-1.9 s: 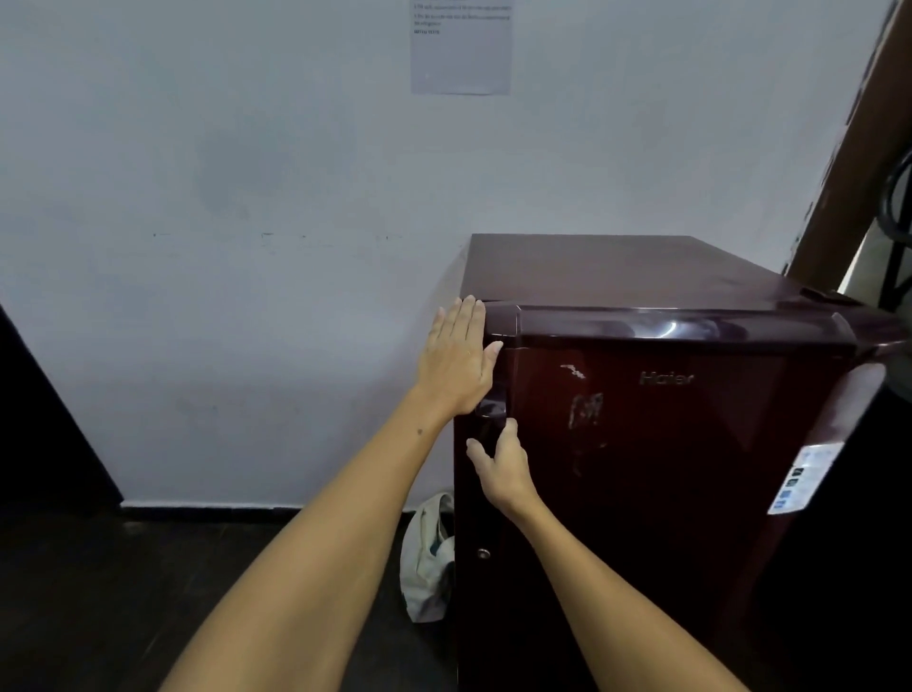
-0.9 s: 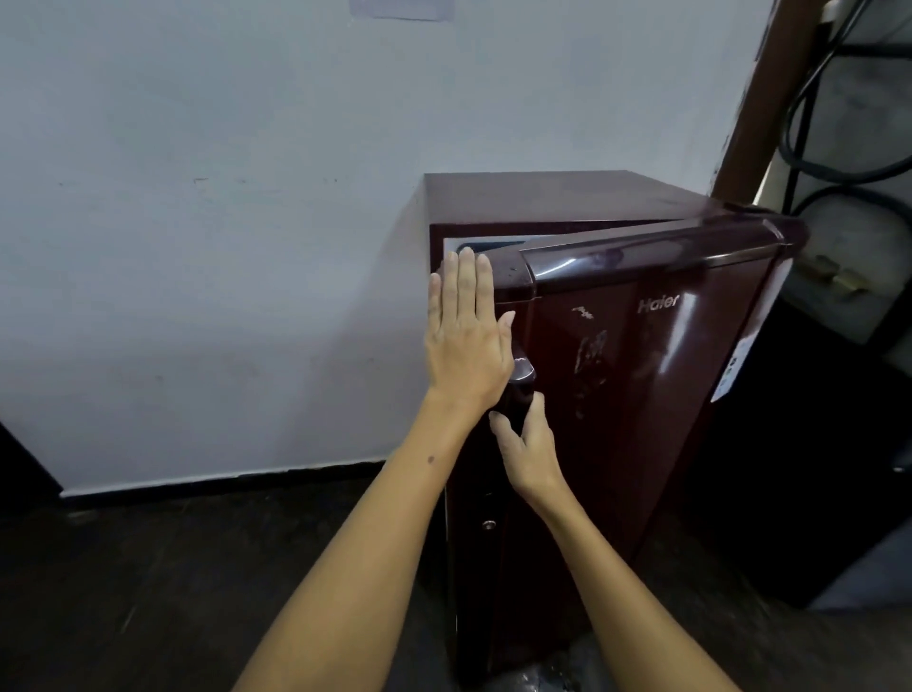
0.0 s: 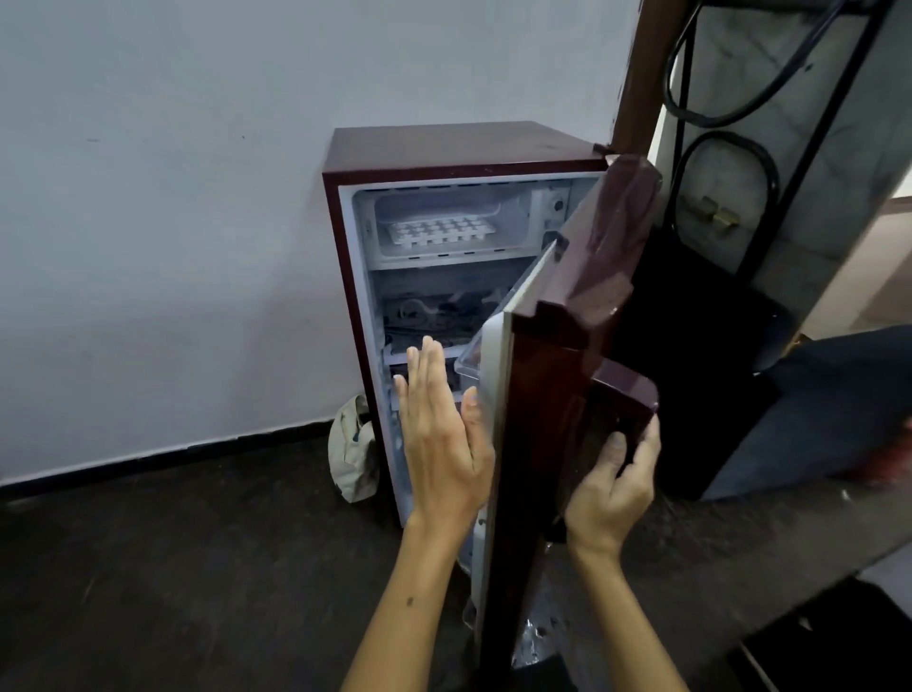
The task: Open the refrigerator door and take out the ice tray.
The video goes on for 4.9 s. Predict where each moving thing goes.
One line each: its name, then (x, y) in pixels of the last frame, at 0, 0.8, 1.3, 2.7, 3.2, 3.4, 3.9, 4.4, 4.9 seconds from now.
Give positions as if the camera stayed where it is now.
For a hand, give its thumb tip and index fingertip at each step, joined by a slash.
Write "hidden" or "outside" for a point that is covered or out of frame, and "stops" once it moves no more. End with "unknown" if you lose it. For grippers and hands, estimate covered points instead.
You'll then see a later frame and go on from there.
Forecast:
maroon refrigerator door: (563, 385) (688, 381) stops
white ice tray: (440, 231) (440, 231) (440, 231) (440, 231) (440, 231) (440, 231) (443, 232) (461, 238) (536, 320)
left hand: (467, 385)/(434, 341) (610, 355)/(596, 314) (684, 369)/(681, 325) (546, 290)/(520, 280) (420, 239)/(403, 240) (407, 230)/(393, 226) (401, 225)/(395, 225) (407, 240)/(397, 234) (466, 311)/(449, 304)
right hand: (621, 431)/(647, 407) (602, 385)/(641, 360) (699, 387)/(759, 366) (627, 264)/(634, 254) (504, 219)/(506, 227) (498, 217)/(496, 227) (485, 229)/(483, 220) (515, 243)/(520, 230) (602, 344)/(600, 313)

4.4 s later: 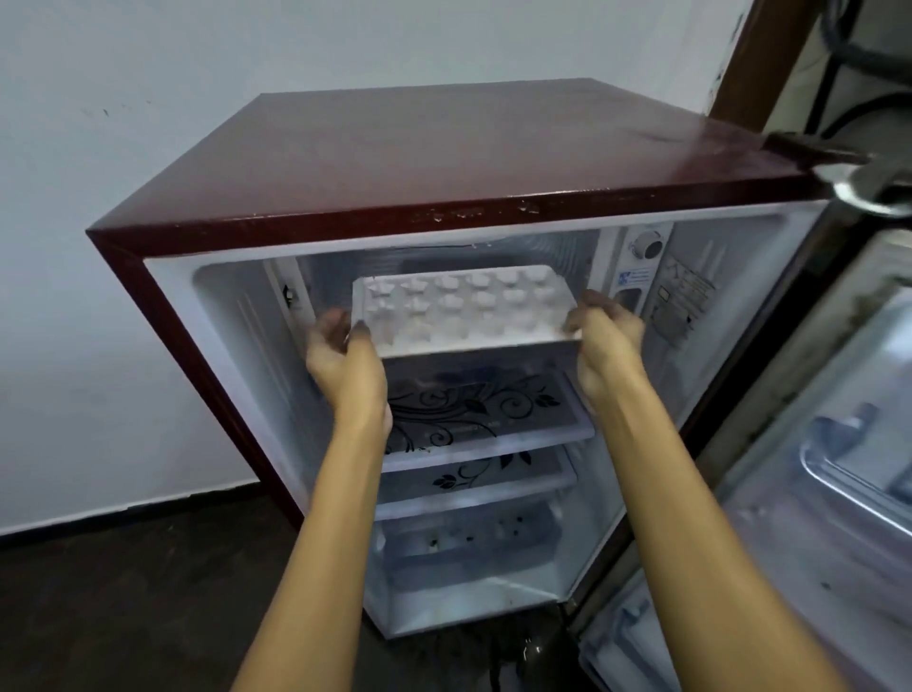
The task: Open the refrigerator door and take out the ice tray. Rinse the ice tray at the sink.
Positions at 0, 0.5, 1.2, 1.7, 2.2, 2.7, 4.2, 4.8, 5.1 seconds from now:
white ice tray: (465, 310) (632, 579) hidden hidden hidden hidden hidden hidden hidden
left hand: (357, 327)/(341, 310) (464, 562)/(428, 523) unknown
right hand: (566, 325)/(576, 294) outside/(813, 608) unknown

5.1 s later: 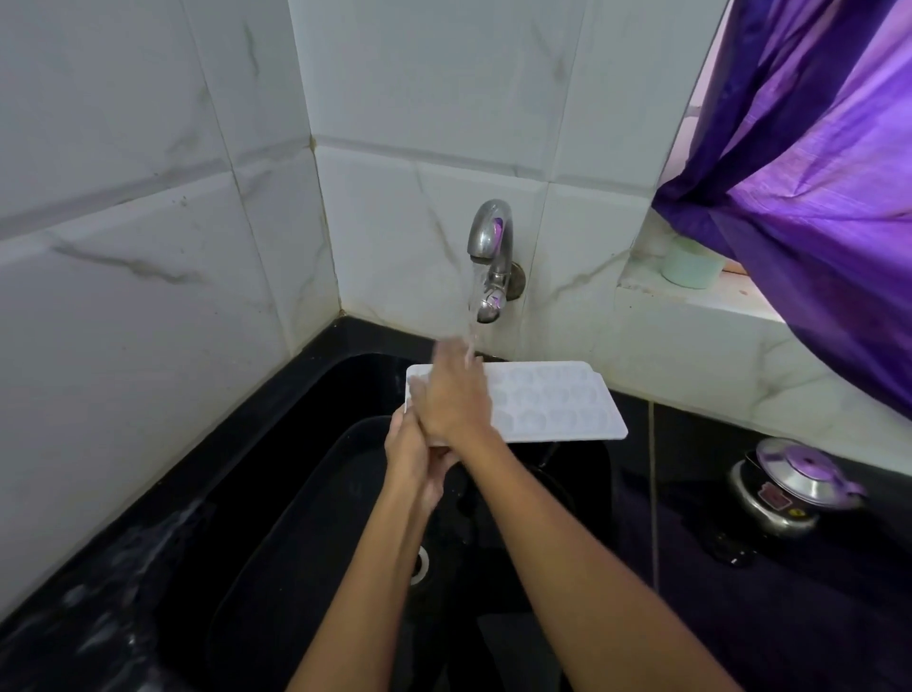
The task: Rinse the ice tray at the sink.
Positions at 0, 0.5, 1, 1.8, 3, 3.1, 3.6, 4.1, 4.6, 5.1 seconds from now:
white ice tray: (510, 402) (483, 431) (503, 422) (451, 437) (472, 442) (483, 431) (456, 421) (440, 420) (460, 438) (449, 467)
left hand: (419, 397)/(436, 394) (391, 430)/(407, 425) (399, 427)/(422, 423) (350, 434)/(369, 430) (406, 447)/(425, 440) (414, 438)/(433, 432) (380, 416)/(393, 407) (355, 410)/(379, 407) (383, 429)/(408, 425) (344, 419)/(396, 456)
right hand: (418, 371)/(439, 337) (445, 417)/(488, 387) (444, 410)/(488, 375) (464, 425)/(494, 392) (516, 458)/(520, 438) (504, 422)/(534, 402) (471, 400)/(498, 367) (455, 401)/(481, 367) (447, 469)/(479, 400) (491, 449)/(524, 410)

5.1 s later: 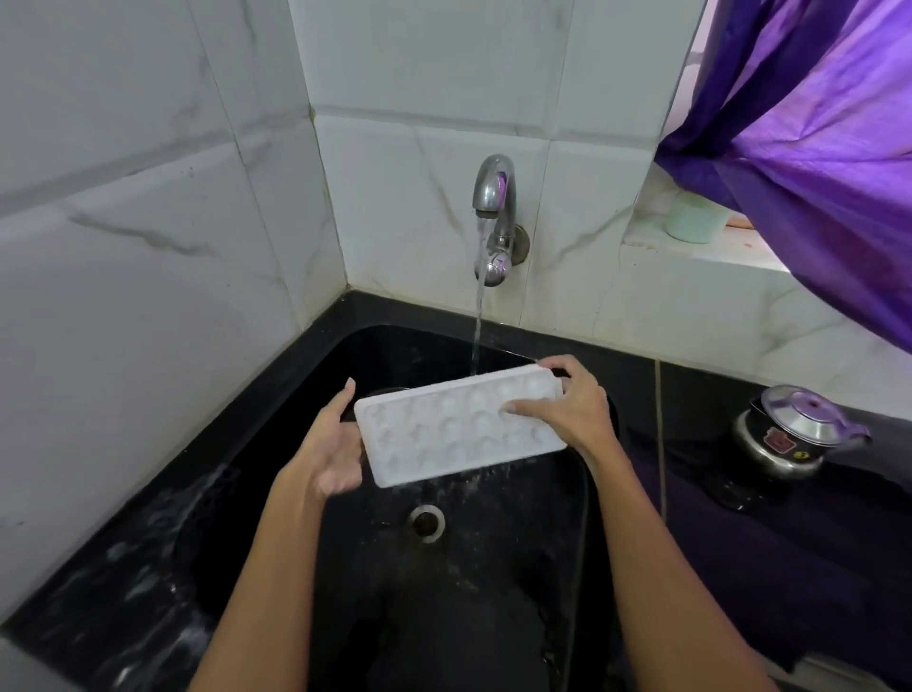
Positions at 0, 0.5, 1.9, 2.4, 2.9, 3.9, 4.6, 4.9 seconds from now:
white ice tray: (462, 425) (502, 408) (512, 393) (515, 375) (496, 370) (415, 402) (410, 361) (431, 347)
left hand: (359, 382)/(411, 418) (412, 398)/(438, 397) (422, 374)/(436, 381) (422, 367)/(443, 360) (415, 359)/(426, 360) (332, 398)/(333, 404) (324, 358)/(340, 365) (348, 343)/(363, 350)
right hand: (502, 406)/(533, 369) (576, 386)/(597, 398) (609, 411)/(611, 396) (609, 395)/(609, 381) (588, 386)/(586, 370) (519, 401)/(513, 383) (505, 355)/(500, 341) (524, 351)/(516, 335)

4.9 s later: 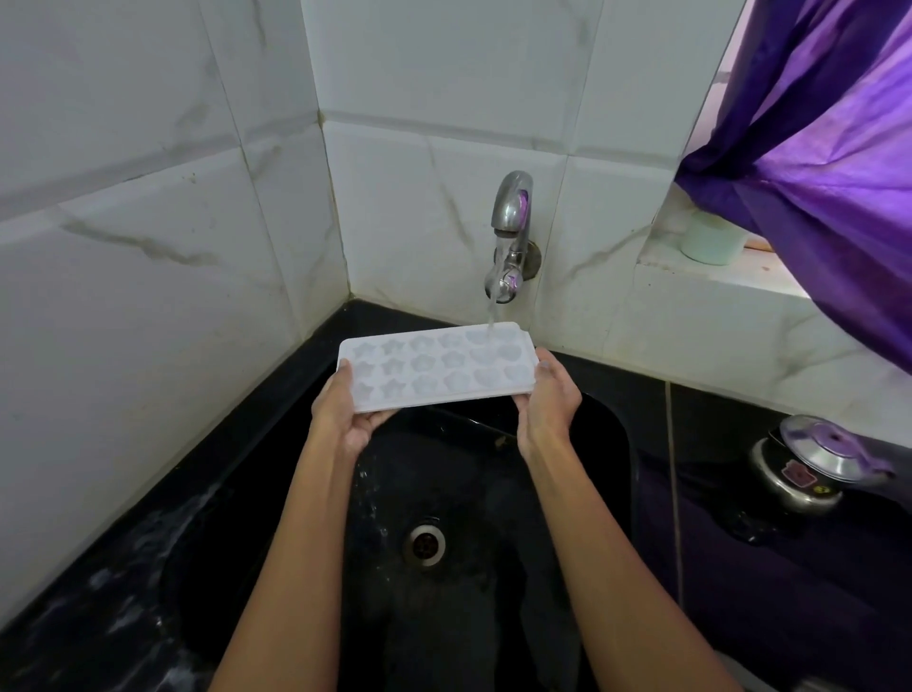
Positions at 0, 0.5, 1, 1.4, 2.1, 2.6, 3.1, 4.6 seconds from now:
white ice tray: (437, 365) (413, 374) (465, 368) (477, 373) (486, 404) (482, 476) (507, 524) (504, 567)
left hand: (352, 359)/(367, 365) (327, 368)/(338, 374) (379, 359)/(393, 363) (395, 361)/(408, 364) (393, 391)/(409, 392) (372, 474)/(390, 472) (349, 540)/(410, 548) (364, 561)/(412, 566)
right hand: (535, 372)/(526, 354) (513, 376)/(510, 360) (557, 321)/(573, 307) (493, 259)/(496, 288) (513, 277)/(513, 304) (587, 422)/(564, 453) (636, 499)/(619, 538) (616, 539)/(573, 520)

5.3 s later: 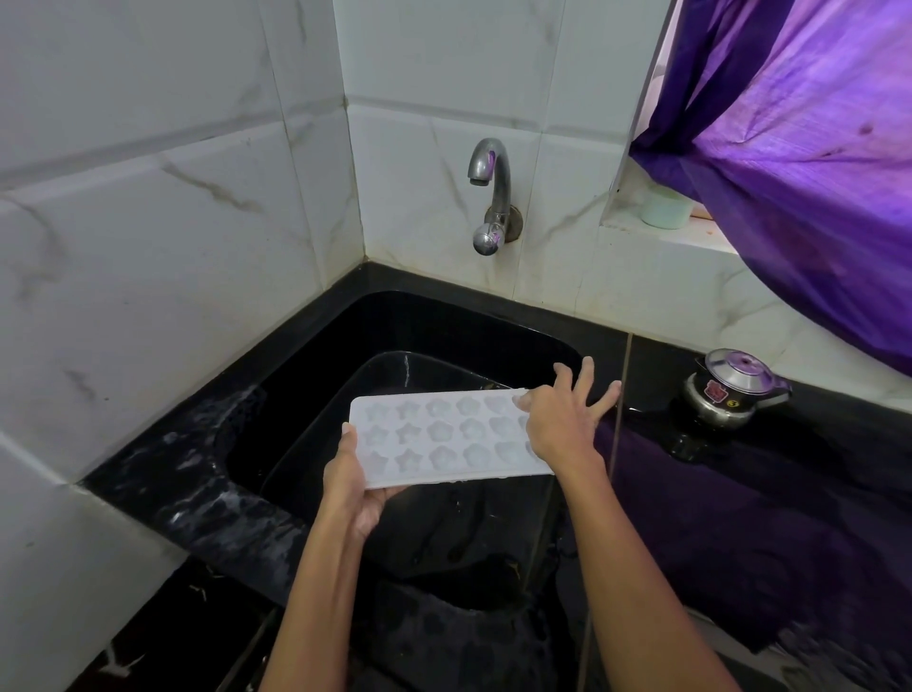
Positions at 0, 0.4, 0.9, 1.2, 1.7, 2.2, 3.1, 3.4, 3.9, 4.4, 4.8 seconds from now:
right hand: (540, 426)/(520, 413) (536, 419)/(521, 416) (541, 416)/(524, 413) (541, 411)/(498, 388) (534, 416)/(492, 402) (539, 414)/(487, 393) (522, 407)/(478, 384) (520, 414)/(467, 397) (517, 416)/(468, 393) (520, 419)/(469, 404) (503, 424)/(441, 404)

